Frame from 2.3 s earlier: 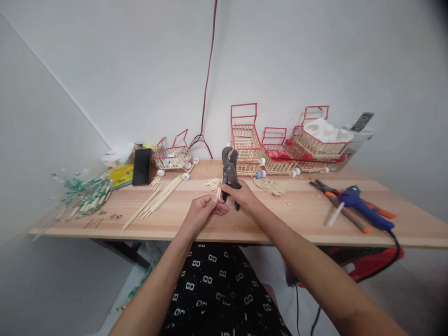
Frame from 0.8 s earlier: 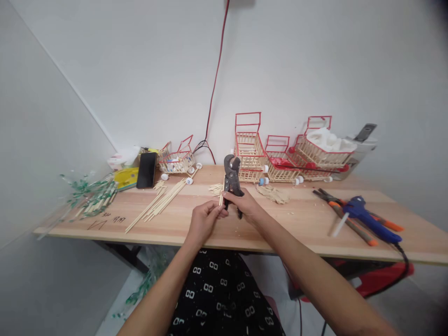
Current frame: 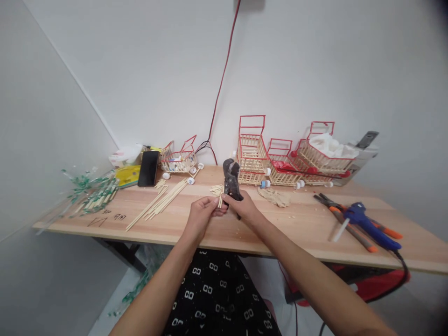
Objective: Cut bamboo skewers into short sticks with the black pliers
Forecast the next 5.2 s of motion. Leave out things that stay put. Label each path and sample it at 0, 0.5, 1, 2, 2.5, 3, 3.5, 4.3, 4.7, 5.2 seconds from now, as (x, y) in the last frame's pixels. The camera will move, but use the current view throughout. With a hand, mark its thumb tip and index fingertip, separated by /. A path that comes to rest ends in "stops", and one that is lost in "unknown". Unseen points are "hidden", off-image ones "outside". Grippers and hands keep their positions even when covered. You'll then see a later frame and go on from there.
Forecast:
black pliers: (232, 181) (223, 185) (213, 206) (200, 213) (195, 212) (195, 214) (193, 210) (224, 185) (228, 181) (236, 178)
long bamboo skewer: (222, 194) (215, 196) (185, 180) (194, 191) (194, 195) (193, 198) (183, 197) (183, 195) (203, 184) (226, 191)
short bamboo stick: (220, 203) (213, 201) (180, 207) (184, 214) (184, 214) (184, 216) (179, 213) hidden hidden (222, 205)
left hand: (221, 199)/(223, 203) (216, 205)/(215, 210) (183, 213)/(185, 218) (184, 218)/(187, 225) (181, 218)/(184, 223) (182, 220)/(183, 224) (178, 217)/(182, 221) (174, 200)/(176, 202) (198, 201)/(196, 204) (227, 206)/(227, 209)
right hand: (222, 196)/(228, 201) (217, 200)/(222, 205) (214, 218)/(224, 233) (201, 219)/(214, 235) (195, 218)/(217, 228) (194, 220)/(217, 229) (192, 218)/(212, 225) (227, 189)/(223, 205) (224, 191)/(221, 199) (223, 192)/(225, 197)

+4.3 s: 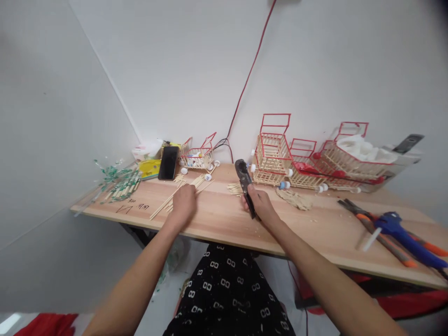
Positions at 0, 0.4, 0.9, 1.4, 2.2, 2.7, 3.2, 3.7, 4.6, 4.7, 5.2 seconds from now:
black pliers: (245, 182) (250, 179) (259, 176) (258, 177) (235, 192) (230, 195) (246, 182) (235, 200) (219, 201) (217, 201) (214, 203)
long bamboo skewer: (202, 189) (219, 181) (240, 189) (241, 190) (225, 178) (225, 179) (216, 174) (225, 178) (218, 188) (215, 188) (212, 192)
short bamboo stick: hidden hidden (243, 201) (243, 200) hidden hidden (213, 189) (214, 195) (207, 201) (205, 201) (202, 205)
left hand: (194, 194)/(195, 196) (218, 196)/(216, 199) (250, 203)/(248, 206) (249, 204)/(249, 206) (240, 195)/(236, 196) (239, 199)/(235, 200) (222, 192)/(220, 194) (222, 201)/(222, 202) (214, 206)/(214, 208) (212, 206)/(212, 210) (208, 207)/(206, 215)
right hand: (249, 186)/(243, 202) (247, 188)/(240, 196) (246, 189)/(245, 194) (246, 189)/(246, 195) (234, 203)/(234, 187) (232, 205)/(234, 190) (240, 194)/(241, 198) (239, 206)/(239, 219) (223, 207)/(239, 219) (220, 207)/(239, 217) (215, 208)/(234, 219)

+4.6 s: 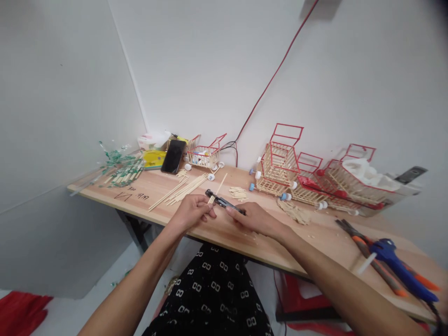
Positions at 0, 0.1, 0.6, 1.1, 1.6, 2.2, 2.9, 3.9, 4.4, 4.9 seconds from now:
black pliers: (223, 202) (220, 202) (216, 203) (212, 206) (229, 205) (273, 179) (269, 179) (268, 180) stops
long bamboo skewer: (220, 189) (217, 189) (213, 192) (201, 192) (201, 192) (201, 192) (201, 192) (201, 192) (201, 192) (241, 200)
short bamboo stick: (211, 201) (208, 200) (204, 203) (200, 205) hidden hidden (240, 180) hidden hidden hidden
left hand: (218, 206)/(217, 208) (216, 206)/(214, 210) (210, 207)/(207, 214) (205, 209)/(201, 220) (194, 191)/(191, 199) (237, 180)/(234, 184) (242, 182)/(240, 186) (204, 189)/(199, 190) (197, 195)/(199, 196) (252, 203)/(245, 203)
right hand: (226, 208)/(240, 223) (223, 208)/(239, 222) (217, 209)/(233, 223) (213, 211)/(230, 223) (234, 212)/(244, 221) (274, 186)/(260, 195) (272, 184)/(257, 194) (271, 185)/(258, 193) (267, 187)/(257, 195) (255, 191)/(249, 192)

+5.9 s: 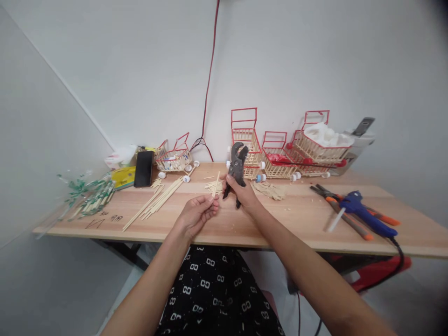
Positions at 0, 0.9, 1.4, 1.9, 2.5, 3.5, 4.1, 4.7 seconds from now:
black pliers: (237, 166) (234, 169) (234, 169) (228, 173) (221, 180) (195, 201) (187, 207) (184, 208)
long bamboo skewer: (216, 186) (223, 184) (223, 184) (220, 192) (191, 182) (188, 192) (179, 204) (178, 204)
short bamboo stick: (213, 193) (220, 194) (219, 193) (218, 195) (188, 191) (182, 202) (176, 211) (175, 212)
left hand: (217, 199)/(218, 199) (223, 202)/(224, 201) (220, 198)/(223, 201) (222, 195)/(220, 198) (192, 196)/(191, 198) (179, 206)/(182, 211) (172, 214)/(175, 217) (172, 217)/(176, 219)
right hand: (227, 176)/(222, 182) (220, 182)/(223, 191) (220, 182)/(223, 190) (218, 186)/(223, 193) (220, 192)/(226, 201) (192, 205)/(209, 220) (185, 212)/(207, 220) (183, 214)/(206, 220)

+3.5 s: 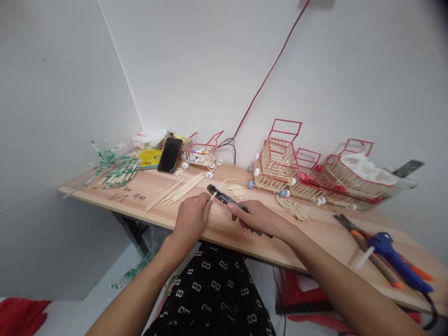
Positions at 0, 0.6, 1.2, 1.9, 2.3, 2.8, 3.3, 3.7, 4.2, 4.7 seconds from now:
black pliers: (227, 200) (212, 203) (209, 204) (205, 203) (206, 203) (229, 184) (247, 182) (252, 179) (240, 189) (232, 192)
long bamboo skewer: (219, 189) (205, 198) (203, 198) (200, 197) hidden hidden hidden hidden hidden hidden
short bamboo stick: (212, 198) (200, 204) (199, 205) (195, 204) (196, 205) (207, 199) (218, 193) (227, 189) (230, 193) hidden
left hand: (209, 201)/(210, 206) (197, 207)/(198, 210) (196, 209)/(198, 212) (194, 207)/(196, 213) (194, 208)/(195, 216) (182, 200)/(181, 203) (187, 204)/(188, 206) (231, 192)/(226, 193) (232, 191)/(231, 192) (234, 195)/(232, 193)
right hand: (227, 204)/(235, 222) (211, 208)/(228, 221) (210, 210)/(227, 221) (207, 207)/(224, 215) (209, 208)/(226, 218) (235, 188)/(233, 209) (255, 182)/(243, 198) (245, 188)/(236, 193) (233, 201)/(231, 188) (233, 198)/(233, 191)

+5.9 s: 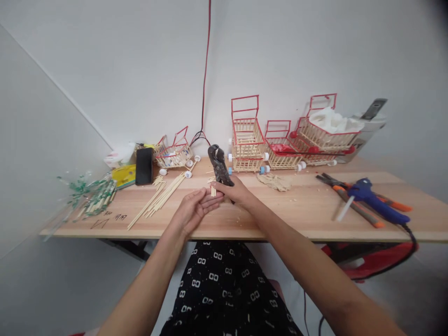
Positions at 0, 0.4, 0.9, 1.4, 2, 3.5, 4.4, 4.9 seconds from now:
black pliers: (220, 167) (218, 170) (215, 174) (255, 153) (251, 152) stops
left hand: (209, 189)/(212, 193) (215, 197)/(216, 194) (214, 197)/(211, 196) (204, 178)/(206, 179) (209, 177)/(213, 177) (213, 179)/(215, 180) (209, 178)/(211, 180) (205, 179)/(208, 179)
right hand: (212, 184)/(220, 188) (211, 186)/(220, 190) (211, 188)/(208, 186) (239, 161)/(234, 161) (236, 162)/(232, 164) stops

